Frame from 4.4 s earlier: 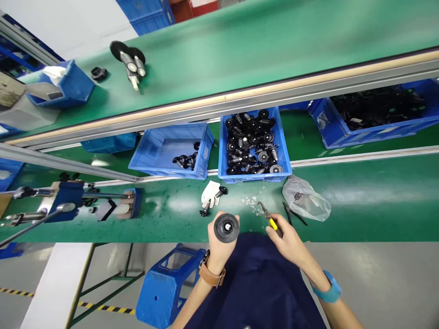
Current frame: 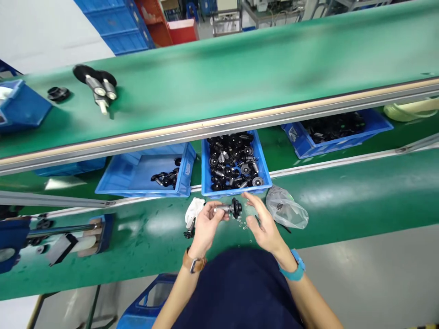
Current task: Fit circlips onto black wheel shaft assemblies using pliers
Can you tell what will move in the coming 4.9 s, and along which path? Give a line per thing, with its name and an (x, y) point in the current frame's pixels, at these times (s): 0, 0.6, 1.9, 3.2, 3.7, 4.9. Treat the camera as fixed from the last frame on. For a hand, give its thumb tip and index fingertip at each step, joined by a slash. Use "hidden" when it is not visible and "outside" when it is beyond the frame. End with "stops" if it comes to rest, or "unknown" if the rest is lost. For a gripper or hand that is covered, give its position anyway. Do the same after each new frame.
black wheel shaft assembly: (231, 208) (230, 246) (235, 247) (234, 249) (239, 256) (245, 280)
left hand: (223, 207)/(220, 204) (223, 248)/(219, 242) (227, 252)/(229, 248) (228, 257)/(228, 251) (231, 263)/(233, 256) (236, 287)/(239, 288)

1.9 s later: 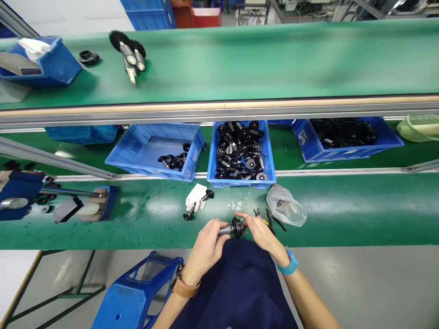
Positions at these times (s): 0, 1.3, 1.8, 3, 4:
black wheel shaft assembly: (234, 228) (233, 230) (237, 236) (240, 258) (237, 257)
left hand: (226, 232)/(228, 229) (226, 236)/(226, 231) (229, 242)/(231, 235) (230, 263)/(233, 264) (231, 263)/(231, 259)
right hand: (247, 216)/(234, 211) (249, 225)/(239, 210) (238, 258)/(235, 219) (241, 287)/(233, 241) (241, 281)/(233, 240)

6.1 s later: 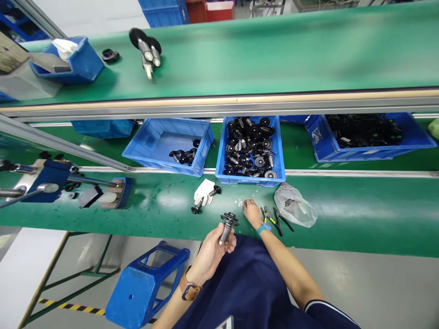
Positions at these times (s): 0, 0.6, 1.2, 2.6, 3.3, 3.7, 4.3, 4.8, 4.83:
black wheel shaft assembly: (228, 226) (232, 226) (235, 231) (237, 233) stops
left hand: (223, 222)/(234, 231) (230, 232)/(231, 225) (233, 236)/(232, 229) (232, 237)/(233, 229) (235, 235)/(234, 232) (233, 231)/(229, 244) (228, 223)/(231, 251) stops
right hand: (240, 207)/(243, 203) (236, 232)/(227, 210) (237, 250)/(233, 217) (240, 252)/(238, 216) (246, 249)/(239, 218) (246, 250)/(238, 219) (243, 250)/(236, 217) stops

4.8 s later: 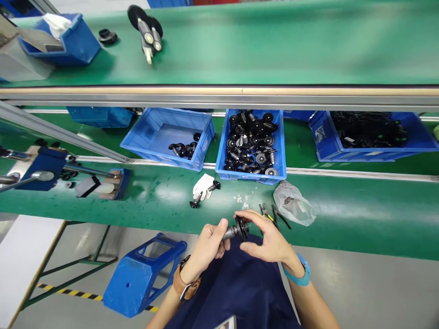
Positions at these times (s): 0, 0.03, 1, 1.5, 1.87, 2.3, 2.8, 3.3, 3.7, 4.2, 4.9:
black wheel shaft assembly: (238, 229) (238, 229) (236, 229) (237, 230) (237, 229) (236, 231) (237, 230) (237, 231) (236, 231) (233, 225) (211, 210)
left hand: (227, 217)/(228, 251) (228, 218)/(229, 250) (233, 230)/(232, 230) (235, 231)/(233, 230) (233, 231)/(233, 228) (231, 231)/(231, 227) (232, 232)/(232, 228) (231, 233)/(230, 228) (232, 233)/(231, 228) (228, 226)/(228, 224) (210, 216)/(219, 214)
right hand: (239, 246)/(235, 214) (239, 246)/(235, 214) (262, 232)/(244, 203) (265, 238)/(250, 205) (264, 218)/(248, 206) (259, 221)/(247, 206) (266, 235)/(257, 204) (267, 256)/(258, 213) (265, 251)/(258, 211) (249, 220)/(243, 206) (241, 209)/(244, 204)

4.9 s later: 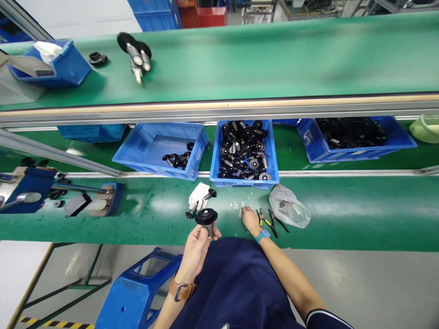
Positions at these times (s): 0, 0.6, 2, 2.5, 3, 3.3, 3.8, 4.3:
black wheel shaft assembly: (206, 220) (216, 219) (220, 218) (225, 219) (227, 224) (225, 225) (201, 218) (198, 212)
black-handled pliers: (276, 220) (276, 220) (276, 220) (276, 220) (276, 220) (276, 221) (275, 218) (252, 234)
left hand: (206, 227)/(215, 223) (232, 220)/(224, 229) (233, 221)/(230, 226) (239, 225)/(235, 226) (241, 230)/(238, 231) (239, 229)/(236, 230) (214, 222)/(214, 226) (208, 219)/(208, 227)

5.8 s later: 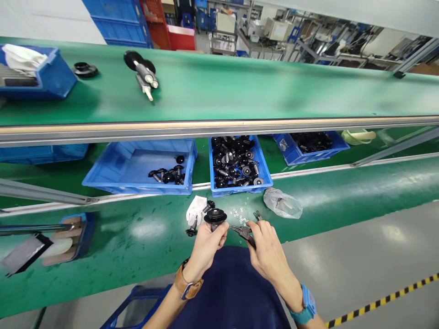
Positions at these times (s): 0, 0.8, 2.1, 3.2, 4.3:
black wheel shaft assembly: (215, 218) (214, 221) (206, 229) (212, 222) (219, 232)
left hand: (232, 221)/(222, 233) (230, 223)/(222, 235) (223, 230)/(217, 243) (229, 224)/(221, 238) (227, 234)/(226, 226)
right hand: (251, 237)/(245, 225) (253, 237)/(246, 225) (250, 239)/(240, 227) (252, 235)/(243, 223) (258, 241)/(251, 232)

